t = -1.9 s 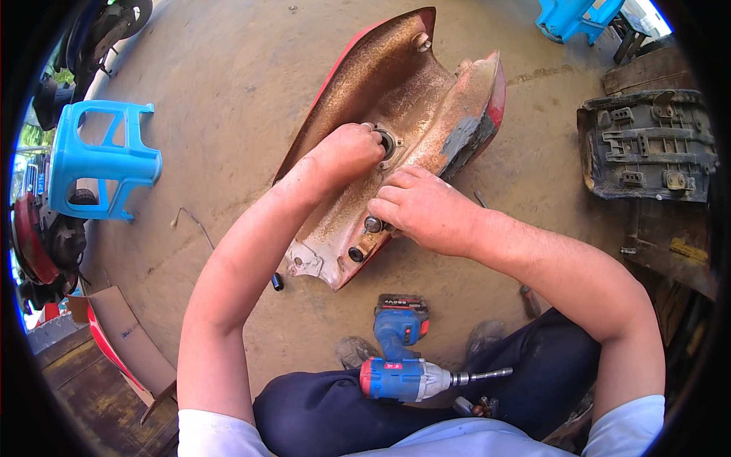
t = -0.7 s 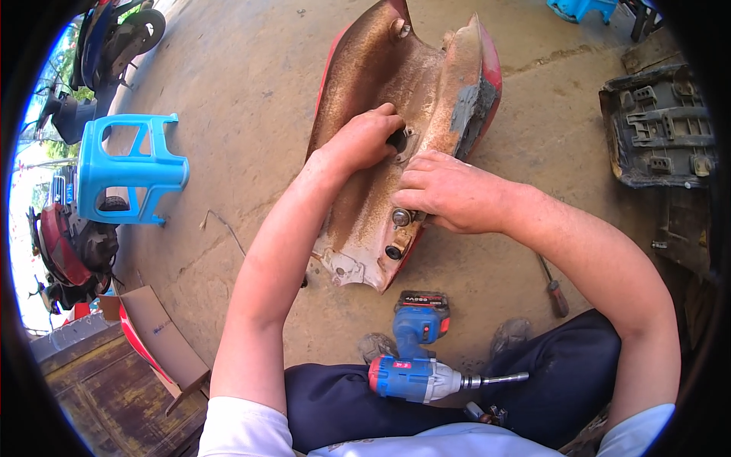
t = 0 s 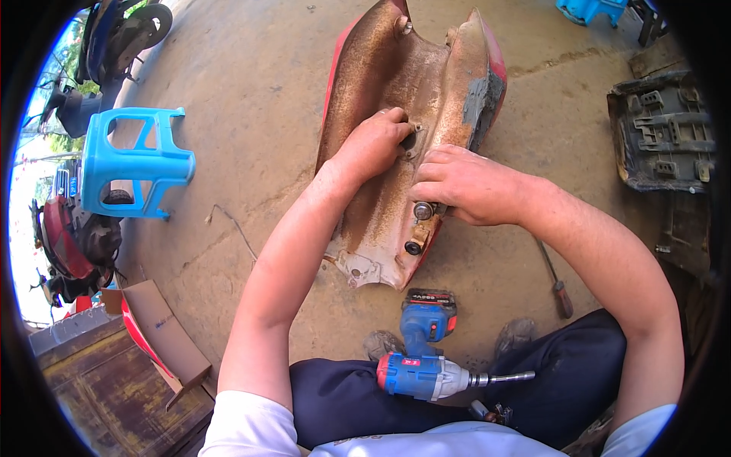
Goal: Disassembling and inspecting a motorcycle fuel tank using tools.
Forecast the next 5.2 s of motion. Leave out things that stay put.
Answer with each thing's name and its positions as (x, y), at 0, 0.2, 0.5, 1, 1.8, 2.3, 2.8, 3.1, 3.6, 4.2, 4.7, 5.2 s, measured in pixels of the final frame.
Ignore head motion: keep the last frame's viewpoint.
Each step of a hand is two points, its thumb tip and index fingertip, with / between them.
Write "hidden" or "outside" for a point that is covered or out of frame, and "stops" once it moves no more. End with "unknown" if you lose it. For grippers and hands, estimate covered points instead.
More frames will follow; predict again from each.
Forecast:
red motorcycle fuel tank with rusty underside: (413, 146) (413, 146) (415, 147) (414, 147) (415, 146) (408, 148) (400, 149) (400, 151) (394, 154) (382, 156) (384, 153) (421, 117)
black rubber gasket ring: (408, 139) (409, 138) (411, 136) (412, 131) (412, 130) (398, 141) (393, 141) (401, 142) (397, 145) (386, 146) (285, 181) (338, 247)
left hand: (400, 151)/(412, 129) (401, 147)/(411, 124) (401, 147)/(410, 120) (410, 139)/(412, 122) (409, 144)/(411, 124) (402, 143)/(402, 125) (397, 140)/(403, 127) (392, 134)/(398, 132) (387, 143)/(394, 137) (391, 125)/(390, 120) (282, 126)/(291, 139) (351, 215)/(343, 212)
right hand: (446, 209)/(423, 198) (445, 208)/(423, 198) (446, 206)/(423, 197) (448, 205)/(424, 196) (449, 206)/(424, 196) (445, 206)/(422, 198) (448, 202)/(421, 195) (451, 199)/(429, 194) (446, 200)/(424, 195) (441, 198)/(418, 196) (439, 204)/(416, 191) (481, 149)/(455, 136)

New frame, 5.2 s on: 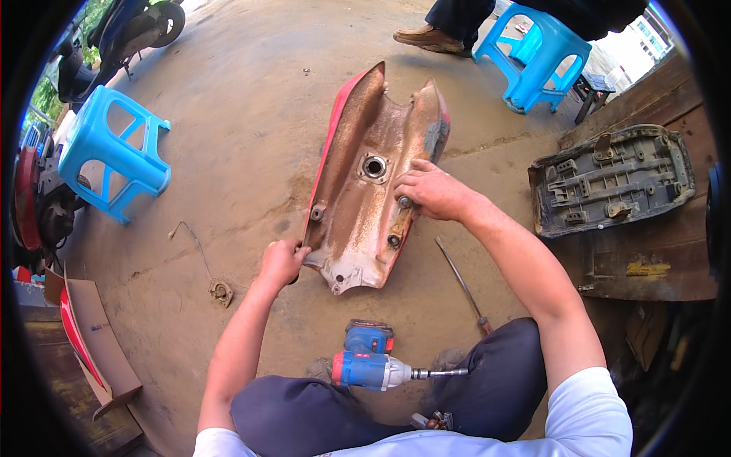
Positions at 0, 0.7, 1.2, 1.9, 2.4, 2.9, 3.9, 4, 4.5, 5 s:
red motorcycle fuel tank with rusty underside: (375, 179) (409, 150) stops
black rubber gasket ring: (292, 276) (308, 253) (346, 244) (324, 238) (338, 205) (357, 183) (313, 251) (315, 250) (312, 253) (333, 263)
fuel level sender with float and wire: (222, 292) (222, 292) (222, 292) (232, 289) (190, 254) (231, 277) (310, 257) (309, 258) (308, 258) (330, 265)
left hand: (307, 250)/(300, 247) (286, 212)/(297, 213) (235, 306)/(222, 303) (238, 292)/(223, 284) (186, 265)/(186, 240) (227, 301)/(215, 236) (299, 240)/(305, 233) (300, 240)/(306, 236) (301, 259)/(298, 226) (317, 254)/(325, 229)
right hand: (417, 206)/(399, 195) (312, 259)/(316, 254) (351, 236)/(350, 238) (324, 243)/(324, 221) (347, 220)/(336, 179) (367, 204)/(358, 155) (343, 268)/(314, 225) (341, 264)/(313, 221) (344, 264)/(328, 207) (353, 255)/(362, 252)

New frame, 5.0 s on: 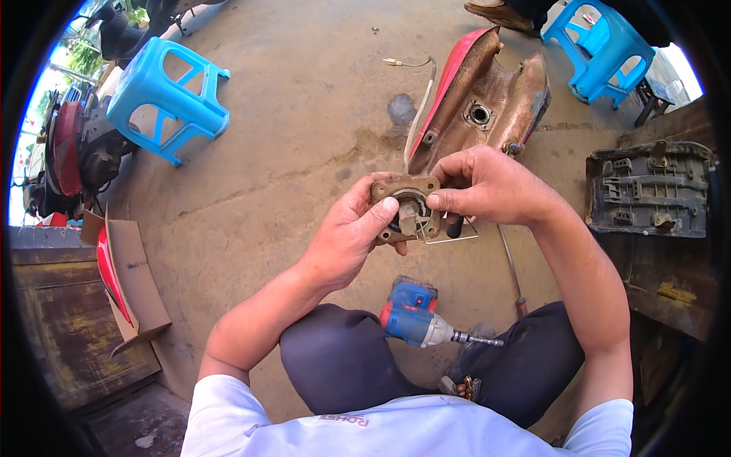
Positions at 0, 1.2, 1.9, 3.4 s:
black rubber gasket ring: (408, 210) (401, 206) (401, 207) (519, 189)
fuel level sender with float and wire: (408, 210) (401, 207) (400, 209) (260, 296)
left hand: (395, 199)/(402, 177) (390, 211)/(400, 184) (387, 206)/(400, 184) (254, 300)/(252, 291)
right hand: (429, 205)/(436, 204) (427, 201)/(423, 195) (432, 209)/(429, 196) (521, 194)/(513, 191)

